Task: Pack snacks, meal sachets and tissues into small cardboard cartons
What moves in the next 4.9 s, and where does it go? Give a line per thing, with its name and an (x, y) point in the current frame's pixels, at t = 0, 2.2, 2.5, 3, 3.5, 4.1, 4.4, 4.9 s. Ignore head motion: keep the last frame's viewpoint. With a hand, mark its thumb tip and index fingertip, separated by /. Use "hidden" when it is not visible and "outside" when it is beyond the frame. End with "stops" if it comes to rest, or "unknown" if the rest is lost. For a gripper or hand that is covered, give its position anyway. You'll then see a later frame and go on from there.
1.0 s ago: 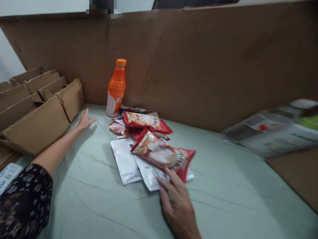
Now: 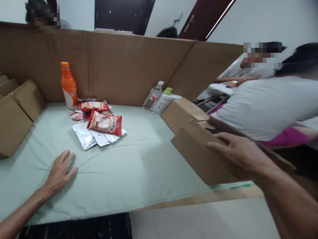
long taped brown carton: hidden (40, 119) (45, 103) stops
brown carton with shiny tape: (181, 113) (181, 113) (181, 113) (180, 115) (179, 118) (149, 195) (144, 195) (118, 194)
purple tissue pack: hidden hidden hidden hidden hidden (133, 183) (131, 181) (107, 182)
purple tissue pack: hidden hidden hidden hidden hidden (156, 197) (152, 193) (127, 186)
left hand: (75, 168)/(75, 155) (43, 141)/(4, 126) (52, 111)/(21, 107) (51, 112)/(26, 104) unknown

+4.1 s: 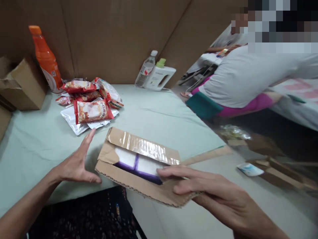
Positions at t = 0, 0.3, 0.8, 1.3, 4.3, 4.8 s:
brown carton with shiny tape: (142, 167) (136, 168) (110, 172) (108, 171) (98, 165) (74, 171)
purple tissue pack: (126, 159) (126, 157) (107, 162) (141, 120) stops
purple tissue pack: (148, 168) (144, 165) (122, 163) (121, 164) (133, 140) (133, 140)
left hand: (100, 184)/(93, 130) (109, 171)/(104, 123) (86, 191)/(75, 139) (87, 188)/(78, 143) unknown
right hand: (183, 187)/(171, 192) (177, 189)/(160, 192) (128, 156)/(113, 150) (116, 172)/(103, 148) (133, 160)/(128, 145) (127, 156)/(117, 147)

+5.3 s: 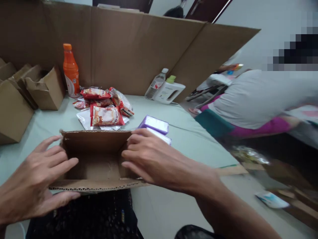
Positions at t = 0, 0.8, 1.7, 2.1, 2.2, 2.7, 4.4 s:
brown carton with shiny tape: (97, 161) (99, 164) (89, 163) (86, 170) (85, 171) (89, 163) (91, 166)
purple tissue pack: (161, 138) (157, 145) (153, 151) (153, 153) stops
red snack packet: (106, 116) (106, 116) (106, 116) (105, 118) (106, 118) (115, 66) (79, 183)
white Super Meal sachets: (113, 127) (113, 127) (113, 127) (113, 127) (113, 127) (113, 127) (125, 103)
right hand: (121, 164)/(130, 168) (151, 150)/(159, 139) (149, 151)/(150, 133) (104, 113)/(103, 107) (102, 114)/(102, 109) (119, 97)/(122, 96) (145, 101)/(140, 102)

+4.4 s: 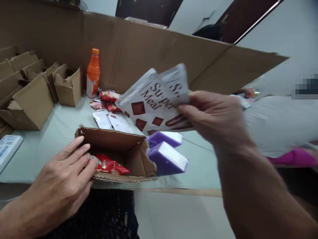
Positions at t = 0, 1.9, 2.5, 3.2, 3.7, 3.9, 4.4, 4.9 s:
brown carton with shiny tape: (115, 156) (115, 158) (111, 156) (99, 155) (245, 167) (305, 129) (205, 122) (203, 121)
white Super Meal sachets: (157, 103) (104, 154) (112, 152) hidden hidden hidden hidden hidden
left hand: (92, 172)/(98, 163) (79, 179)/(95, 172) (82, 158)/(82, 139) (73, 156)/(82, 146) (173, 150)/(205, 79) (187, 133)/(202, 84) (105, 149)/(107, 140) (106, 151)/(108, 145)
right hand: (175, 105)/(169, 104) (110, 150)/(100, 143) (150, 148)/(140, 138) (120, 179)/(110, 148) unknown

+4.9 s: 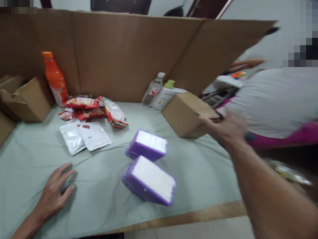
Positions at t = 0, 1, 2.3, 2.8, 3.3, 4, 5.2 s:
long taped brown carton: (28, 100) (28, 100) hidden (44, 201) (49, 186) (47, 183) (47, 182)
clear and red snack bag: (113, 112) (111, 116) (111, 100) outside (31, 197) (33, 188) (33, 188)
left hand: (70, 183)/(75, 172) (70, 194)/(76, 183) unknown
right hand: (200, 115)/(223, 110) (110, 122)/(115, 120) (120, 103)/(121, 111) outside/(31, 185) (56, 185)/(57, 188) (55, 194)/(53, 174) (66, 201)/(57, 193)

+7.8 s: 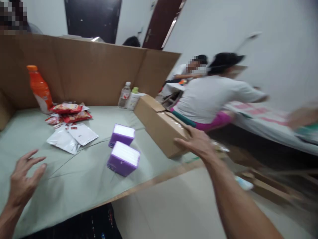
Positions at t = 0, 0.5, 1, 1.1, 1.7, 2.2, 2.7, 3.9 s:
open brown carton with torn flaps: outside outside outside outside (19, 184) (49, 182) (48, 172) (41, 175)
long taped brown carton: (171, 133) hidden hidden hidden (161, 140) stops
left hand: (46, 164)/(45, 159) (24, 181)/(26, 175) (22, 187)/(23, 180) outside outside (5, 207)/(2, 194) outside outside/(4, 203)
right hand: (177, 136)/(182, 128) (106, 136)/(102, 132) unknown

